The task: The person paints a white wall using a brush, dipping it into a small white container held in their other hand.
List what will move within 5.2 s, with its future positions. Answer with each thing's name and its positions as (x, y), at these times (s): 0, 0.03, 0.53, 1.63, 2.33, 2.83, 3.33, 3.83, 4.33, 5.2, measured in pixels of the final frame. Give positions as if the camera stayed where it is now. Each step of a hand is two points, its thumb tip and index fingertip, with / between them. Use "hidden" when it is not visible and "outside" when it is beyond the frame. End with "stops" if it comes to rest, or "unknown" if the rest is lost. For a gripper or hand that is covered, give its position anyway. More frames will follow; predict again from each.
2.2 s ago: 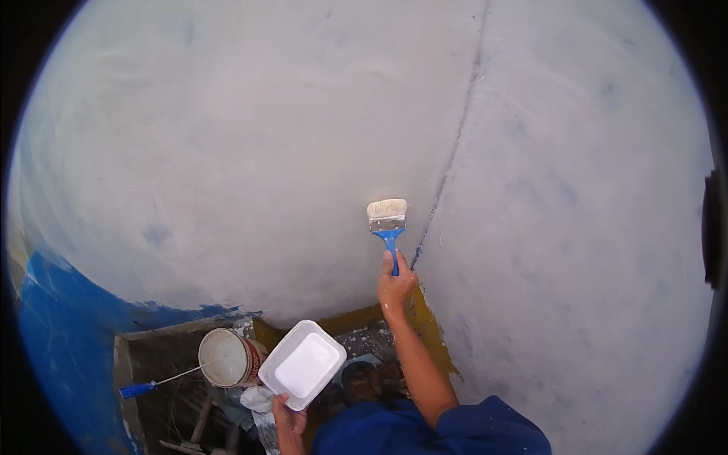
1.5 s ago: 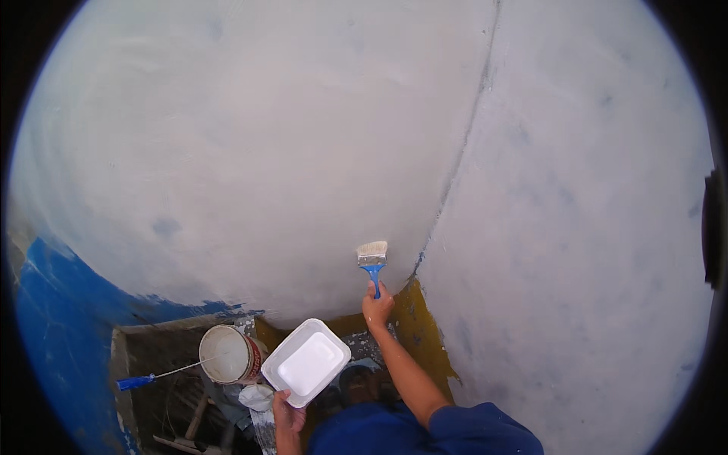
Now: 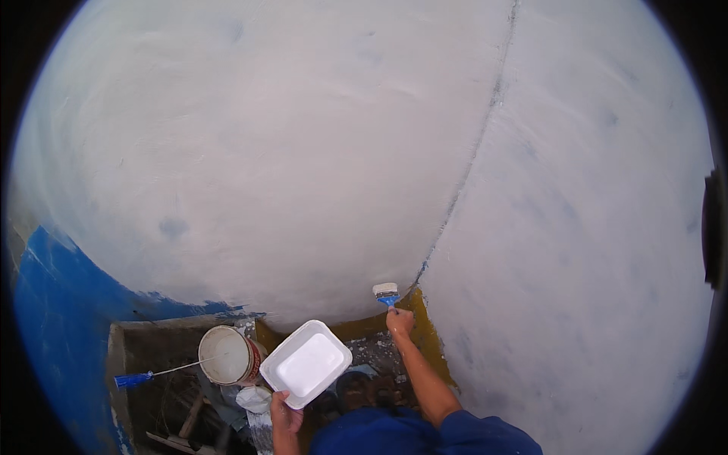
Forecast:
blue-handled paintbrush: (388, 298) (389, 289) (387, 268) (368, 252) (365, 297) (363, 330) (391, 306) (405, 307) (404, 308) (375, 324)
small white rectangular paint tray: (306, 364) (305, 363) (304, 360) (295, 365) (309, 358) (339, 359) (342, 356) (351, 358) (355, 360) (324, 372)
left hand: (286, 392)/(288, 373) (286, 394)/(288, 375) (284, 390)/(285, 371) (280, 395)/(280, 375) (288, 385)/(292, 369) (321, 381)/(322, 367) (322, 379)/(326, 367) (332, 384)/(335, 371) (340, 386)/(340, 374) (306, 397)/(308, 384)
right hand: (390, 304)/(393, 309) (393, 298)/(395, 304) (386, 285)/(389, 287) (375, 270)/(369, 279) (371, 312)/(371, 316) (387, 343)/(391, 330) (405, 326)/(414, 324) (417, 325)/(421, 331) (413, 326)/(421, 335) (388, 340)/(378, 349)

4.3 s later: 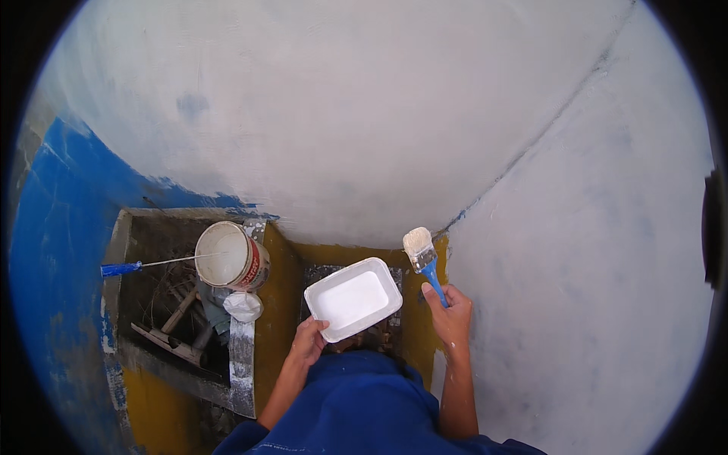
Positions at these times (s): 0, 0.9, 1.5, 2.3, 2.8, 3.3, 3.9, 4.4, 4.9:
blue-handled paintbrush: (425, 262) (387, 268) (297, 299) (275, 306) (280, 309) (289, 297) (339, 290) (328, 232) (326, 244)
small white rectangular paint tray: (353, 299) (316, 302) (303, 289) (308, 300) (310, 302) (299, 293) (283, 286) (257, 301) (258, 301)
left hand: (327, 324)/(331, 309) (288, 323)/(295, 310) (277, 309)/(284, 296) (280, 316)/(288, 304) (281, 316)/(289, 305) (268, 308)/(279, 300) (252, 306)/(265, 296) (231, 324)/(242, 312) unknown
right hand: (427, 286)/(432, 300) (395, 292)/(381, 298) (312, 316)/(323, 309) (292, 315)/(298, 308) (297, 319)/(304, 314) (311, 317)/(317, 303) (351, 311)/(338, 306) (322, 248)/(323, 243) (327, 253)/(325, 254)

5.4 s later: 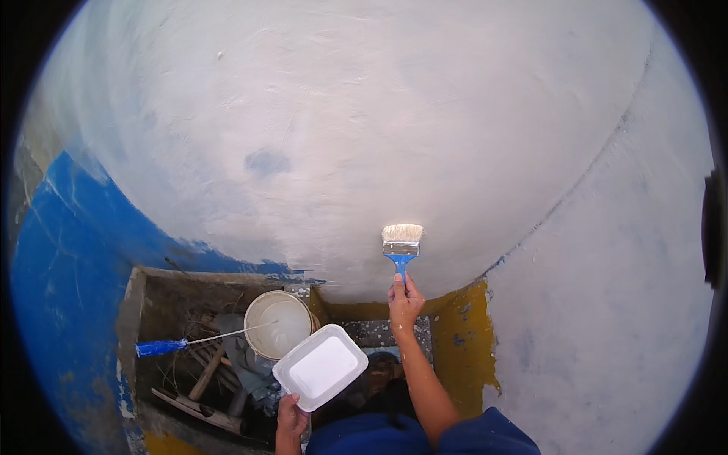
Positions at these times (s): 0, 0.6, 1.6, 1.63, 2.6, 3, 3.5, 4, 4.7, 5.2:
blue-handled paintbrush: (400, 254) (432, 264) (432, 235) (420, 243) (397, 281) (378, 316) (419, 328) (450, 358) (400, 381) (386, 378)
small white rectangular paint tray: (320, 367) (322, 364) (321, 363) (321, 362) (322, 358) (316, 364) (348, 354) (376, 358) (387, 371) (391, 374)
left hand: (295, 395)/(300, 378) (297, 392)/(302, 375) (296, 391)/(300, 372) (296, 391)/(300, 371) (290, 389)/(297, 371) (290, 391)/(297, 375) (319, 377)/(328, 366) (344, 376)/(353, 365) (357, 389)/(363, 376) (358, 389)/(365, 379)
right hand: (397, 278)/(393, 278) (432, 284)/(425, 286) (429, 262)/(424, 261) (421, 266)/(418, 265) (391, 298)/(386, 302) (384, 329)/(381, 335) (439, 354)/(442, 342) (486, 357)/(487, 351) (402, 377)/(412, 367) (382, 379)/(393, 367)

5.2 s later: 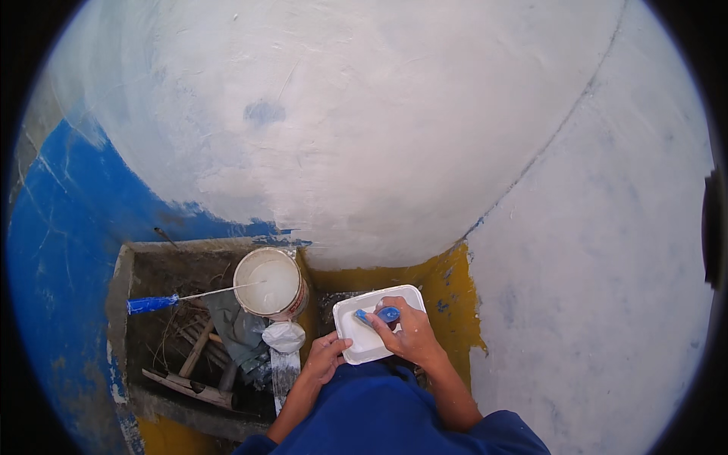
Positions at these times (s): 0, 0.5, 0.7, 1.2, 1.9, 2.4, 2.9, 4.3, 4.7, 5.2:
blue-handled paintbrush: (375, 317) (401, 316) (399, 324) (398, 323) (395, 325) (402, 323) (420, 307) (439, 281) (507, 191) (565, 94)
small white rectangular paint tray: (379, 324) (378, 322) (379, 320) (374, 314) (372, 317) (374, 316) (367, 308) (367, 296) (370, 282) (361, 301)
left hand: (348, 340)/(354, 332) (348, 338)/(354, 330) (348, 336)/(354, 328) (343, 335)/(349, 325) (341, 331)/(347, 324) (342, 329)/(348, 323) (338, 323)/(346, 320) (338, 314)/(345, 308) (342, 306)/(345, 294) (338, 325)/(343, 315)
right hand: (372, 318)/(382, 306) (394, 321)/(402, 313) (392, 325)/(398, 321) (395, 325)/(400, 323) (396, 326)/(401, 322) (401, 324)/(408, 318) (414, 307)/(423, 300) (449, 278)/(443, 277) (523, 190)/(512, 181) (560, 100)/(566, 91)

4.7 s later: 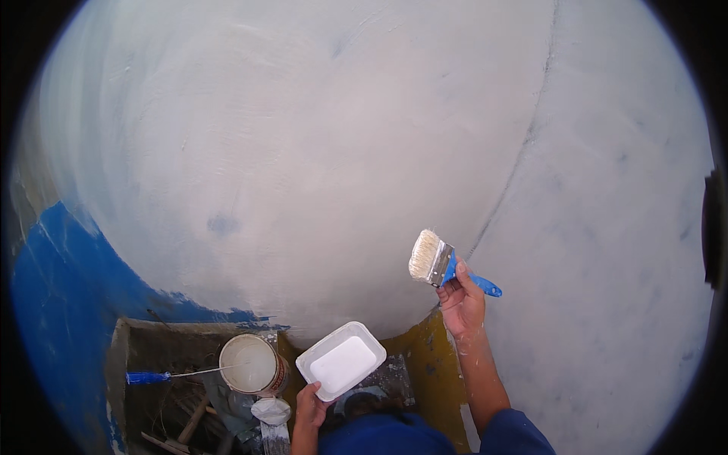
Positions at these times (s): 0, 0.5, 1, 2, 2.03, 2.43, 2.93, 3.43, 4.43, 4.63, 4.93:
blue-handled paintbrush: (449, 267) (496, 155) (493, 167) (406, 257) (401, 280) (525, 102) (467, 82) (305, 232) (421, 38) (329, 276) (437, 78)
small white rectangular paint tray: (341, 361) (337, 377) (333, 379) (350, 374) (352, 372) (348, 376) (338, 379) (337, 380) (328, 383) (321, 383) (316, 385)
left hand: (316, 383)/(320, 372) (317, 399)/(322, 390) (313, 400)/(318, 392) (326, 395)/(330, 386) (329, 394)/(334, 384) (326, 399)/(330, 390) (316, 402)/(320, 394) (312, 403)/(318, 393) (303, 404)/(311, 397) (298, 405)/(305, 396) (292, 408)/(300, 400)
right hand: (464, 264)/(455, 256) (492, 162)/(496, 152) (493, 173)/(496, 165) (417, 263)/(409, 253) (408, 285)/(399, 277) (518, 107)/(522, 98) (464, 85)/(467, 77) (318, 241)/(308, 236) (423, 48)/(419, 35) (335, 282)/(327, 279) (441, 79)/(440, 72)

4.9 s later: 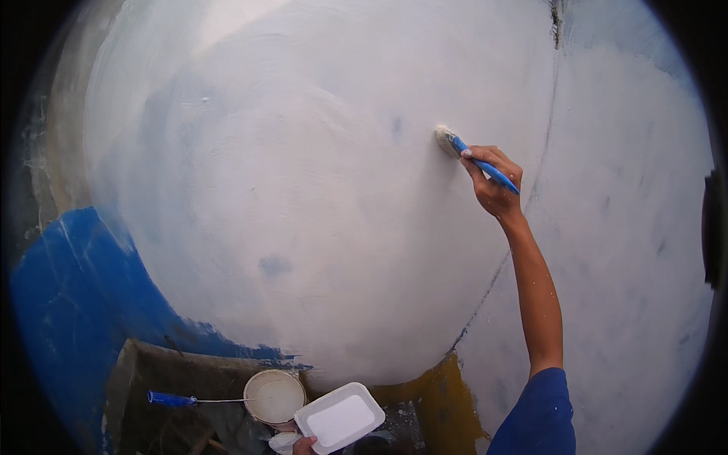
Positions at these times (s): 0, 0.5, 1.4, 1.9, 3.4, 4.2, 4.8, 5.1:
blue-handled paintbrush: (469, 154) (382, 284) (462, 181) (381, 371) (377, 401) (398, 379) (306, 196) (288, 217)
small white rectangular paint tray: (339, 417) (345, 418) (341, 422) (343, 418) (356, 418) (354, 417) (340, 416) (341, 415)
left hand: (314, 438)/(321, 431) (316, 434)/(323, 426) (314, 438)/(320, 433) (318, 437)/(322, 428) (333, 432)/(336, 426) (327, 434)/(334, 429) (318, 438)/(322, 429) (319, 436)/(325, 431)
right hand: (471, 155)/(471, 150) (389, 292)/(385, 289) (460, 183)/(460, 176) (379, 373)/(383, 367) (374, 404)/(377, 399) (408, 373)/(401, 372) (313, 207)/(305, 196) (301, 226)/(292, 220)

